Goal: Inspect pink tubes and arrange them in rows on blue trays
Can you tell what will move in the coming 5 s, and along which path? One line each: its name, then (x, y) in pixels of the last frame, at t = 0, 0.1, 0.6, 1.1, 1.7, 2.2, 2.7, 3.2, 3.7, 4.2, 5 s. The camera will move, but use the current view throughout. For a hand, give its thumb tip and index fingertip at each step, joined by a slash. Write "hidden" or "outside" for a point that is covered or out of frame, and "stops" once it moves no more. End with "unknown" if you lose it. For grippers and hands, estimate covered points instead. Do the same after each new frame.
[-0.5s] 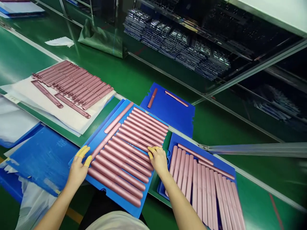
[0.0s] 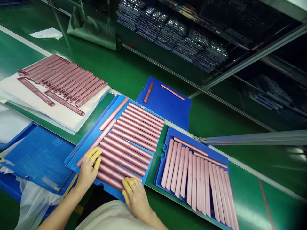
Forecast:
pink tube: (130, 146) (130, 146) (130, 146) (133, 138) (135, 132) stops
dark blue tray of pink tubes: (196, 177) (196, 177) (196, 177) (196, 177) (196, 177) (196, 177) (196, 177) (209, 186) (203, 181) (218, 187) (218, 187)
pink tube: (191, 146) (191, 146) (191, 146) (191, 146) (191, 146) (191, 146) (191, 146) (191, 146) (199, 149) (214, 154) (214, 154)
pink tube: (211, 160) (211, 160) (211, 160) (211, 160) (211, 160) (211, 160) (211, 160) (211, 160) (220, 162) (240, 170) (240, 170)
left hand: (99, 159)/(102, 151) (102, 163)/(105, 154) (117, 186)/(123, 176) (118, 186)/(122, 174) (119, 186)/(122, 175) (119, 184)/(123, 174) (130, 196)/(132, 184) (164, 178)/(162, 169) (163, 168)/(158, 160) (199, 222)/(207, 208) (199, 210)/(212, 200)
right hand: (125, 189)/(122, 180) (126, 190)/(123, 181) (137, 173)/(135, 163) (144, 152)/(144, 145) (148, 140)/(147, 134) (148, 142)/(147, 135) (155, 146)/(155, 139) (250, 204)/(245, 200) (240, 201)/(234, 195) (235, 215)/(241, 208) (208, 216)/(209, 200)

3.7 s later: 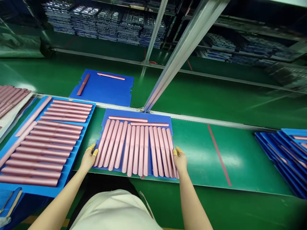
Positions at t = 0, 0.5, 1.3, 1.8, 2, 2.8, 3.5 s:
left hand: (96, 148)/(95, 144) (125, 182)/(130, 166) (130, 172)/(137, 158) (109, 172)/(113, 155) (112, 171)/(116, 155) (107, 140)/(104, 133) (101, 133)/(99, 128)
right hand: (175, 150)/(176, 147) (159, 163)/(162, 155) (136, 174)/(137, 159) (146, 178)/(147, 162) (141, 176)/(142, 160) (171, 159)/(171, 153) (182, 152)/(180, 147)

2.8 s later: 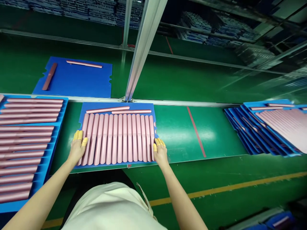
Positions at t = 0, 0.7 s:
left hand: (86, 138)/(82, 131) (75, 131)/(73, 126)
right hand: (154, 144)/(154, 138) (162, 136)/(161, 131)

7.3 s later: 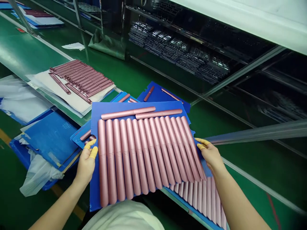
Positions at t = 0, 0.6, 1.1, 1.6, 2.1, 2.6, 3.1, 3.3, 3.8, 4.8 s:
dark blue tray of pink tubes: (144, 153) (133, 142) (133, 142) (132, 141) (128, 134) (128, 129) stops
pink tube: (129, 113) (105, 125) (106, 126) (106, 125) (108, 125) (108, 125) (108, 125) (108, 125) (108, 125) (95, 120)
pink tube: (159, 114) (125, 108) (124, 109) (123, 109) (124, 108) stops
left hand: (97, 145)/(96, 140) (104, 164)/(100, 164) (110, 161)/(104, 161) (109, 162)/(102, 160) (94, 141)/(93, 132) (96, 135)/(99, 127) (94, 135)/(98, 130) (94, 135)/(98, 130) (96, 131)/(99, 127) (101, 113)/(100, 111)
right hand: (196, 144)/(194, 139) (159, 106)/(156, 104) (155, 106)/(153, 104) (154, 106)/(151, 105) (165, 147)/(169, 147) (129, 148)/(129, 140) (112, 152)/(110, 142) (113, 150)/(111, 140) (118, 144)/(119, 134) (109, 114)/(116, 108)

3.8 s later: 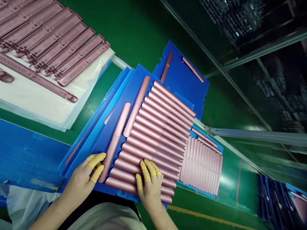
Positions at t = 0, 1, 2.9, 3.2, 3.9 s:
pink tube: (115, 142) (92, 144) (129, 194) (143, 208) hidden
pink tube: (137, 106) (139, 103) (165, 181) (177, 215) hidden
left hand: (100, 167)/(104, 155) (102, 133)/(94, 120) (142, 208)/(145, 202) outside/(173, 220) unknown
right hand: (140, 175)/(142, 163) (117, 129)/(126, 113) outside/(156, 192) unknown

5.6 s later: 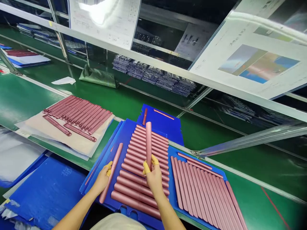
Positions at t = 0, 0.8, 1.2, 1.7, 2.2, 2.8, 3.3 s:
pink tube: (137, 148) (129, 137) (124, 139) (123, 138) (126, 140) stops
left hand: (112, 169)/(114, 162) (100, 180)/(102, 172) (101, 185)/(104, 176) (103, 191)/(104, 181) (108, 186)/(109, 177) (184, 206)/(178, 191) (177, 177)/(170, 172)

